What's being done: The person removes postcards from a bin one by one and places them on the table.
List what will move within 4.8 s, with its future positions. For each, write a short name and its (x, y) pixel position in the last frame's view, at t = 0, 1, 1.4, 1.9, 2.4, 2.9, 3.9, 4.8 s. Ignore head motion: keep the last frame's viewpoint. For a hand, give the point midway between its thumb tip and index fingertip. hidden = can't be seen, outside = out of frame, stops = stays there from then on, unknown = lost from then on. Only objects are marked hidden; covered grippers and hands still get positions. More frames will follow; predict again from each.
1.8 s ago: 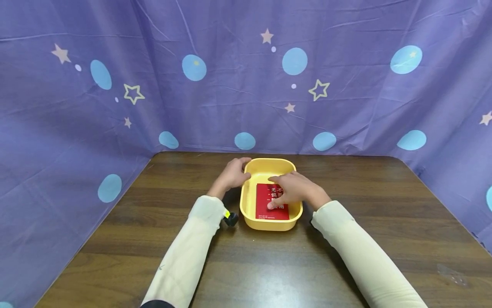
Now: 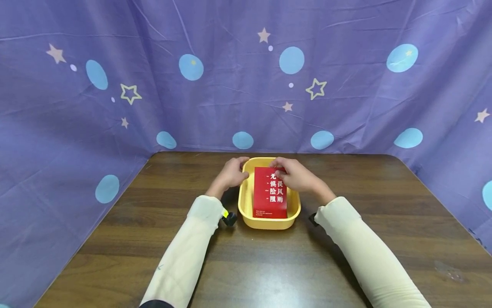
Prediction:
red postcard with white text: (271, 192) (311, 154) (323, 162) (319, 189) (319, 196) (317, 201) stops
right hand: (267, 172) (321, 135) (332, 145) (317, 170) (313, 181) (312, 187) (272, 165) (261, 183)

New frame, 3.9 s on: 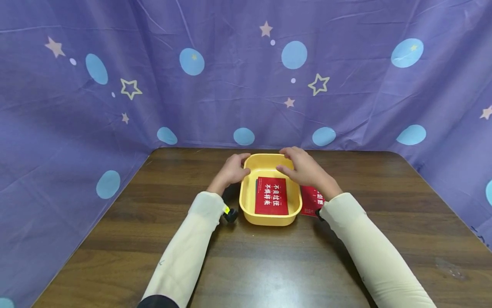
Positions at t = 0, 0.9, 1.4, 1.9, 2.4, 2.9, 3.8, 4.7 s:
red postcard with sideways white text: (272, 196) (272, 196) (272, 195) (272, 196) (271, 196) (270, 193) (287, 168) (324, 170)
right hand: (273, 161) (262, 180) (261, 189) (262, 193) (261, 191) (264, 178) (290, 145) (327, 149)

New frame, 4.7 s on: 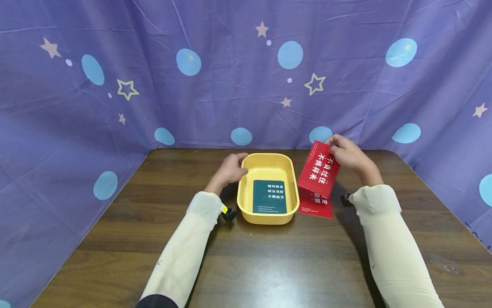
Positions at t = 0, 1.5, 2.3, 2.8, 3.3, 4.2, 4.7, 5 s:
red postcard with sideways white text: (321, 169) (314, 196) (309, 202) stops
right hand: (323, 148) (310, 183) (305, 173) (274, 162) (260, 182) (261, 193) (260, 192) (259, 188)

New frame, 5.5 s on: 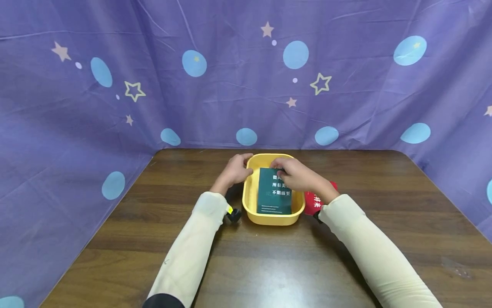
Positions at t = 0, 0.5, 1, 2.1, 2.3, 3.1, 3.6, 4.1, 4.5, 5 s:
teal postcard with three text lines: (275, 191) (278, 182) (302, 162) (325, 184) (323, 188) (322, 196) (321, 198) (315, 203) stops
right hand: (268, 172) (277, 157) (305, 136) (322, 160) (319, 168) (314, 184) (314, 187) (299, 162) (279, 162) (265, 178)

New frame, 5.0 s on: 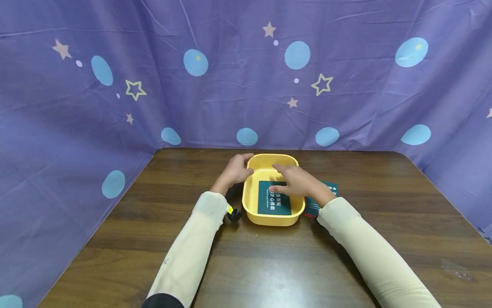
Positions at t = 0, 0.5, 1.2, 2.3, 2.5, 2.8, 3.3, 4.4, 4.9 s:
teal postcard with long sideways text: (274, 198) (275, 197) (273, 196) (275, 183) (277, 180) (289, 167) (318, 155) (326, 192) (325, 196)
right hand: (266, 178) (266, 190) (266, 189) (273, 164) (277, 158) (291, 146) (323, 133) (325, 173) (319, 182)

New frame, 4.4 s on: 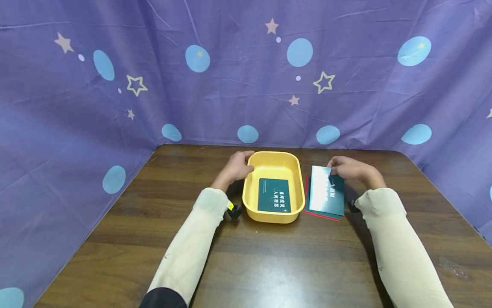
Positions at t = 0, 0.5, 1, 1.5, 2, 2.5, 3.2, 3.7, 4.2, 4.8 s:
teal postcard with long sideways text: (327, 190) (326, 194) (323, 196) (322, 197) (316, 201) stops
right hand: (325, 171) (319, 180) (317, 183) (316, 184) (297, 161) (277, 163) (268, 182) (269, 188) (269, 188) (269, 178)

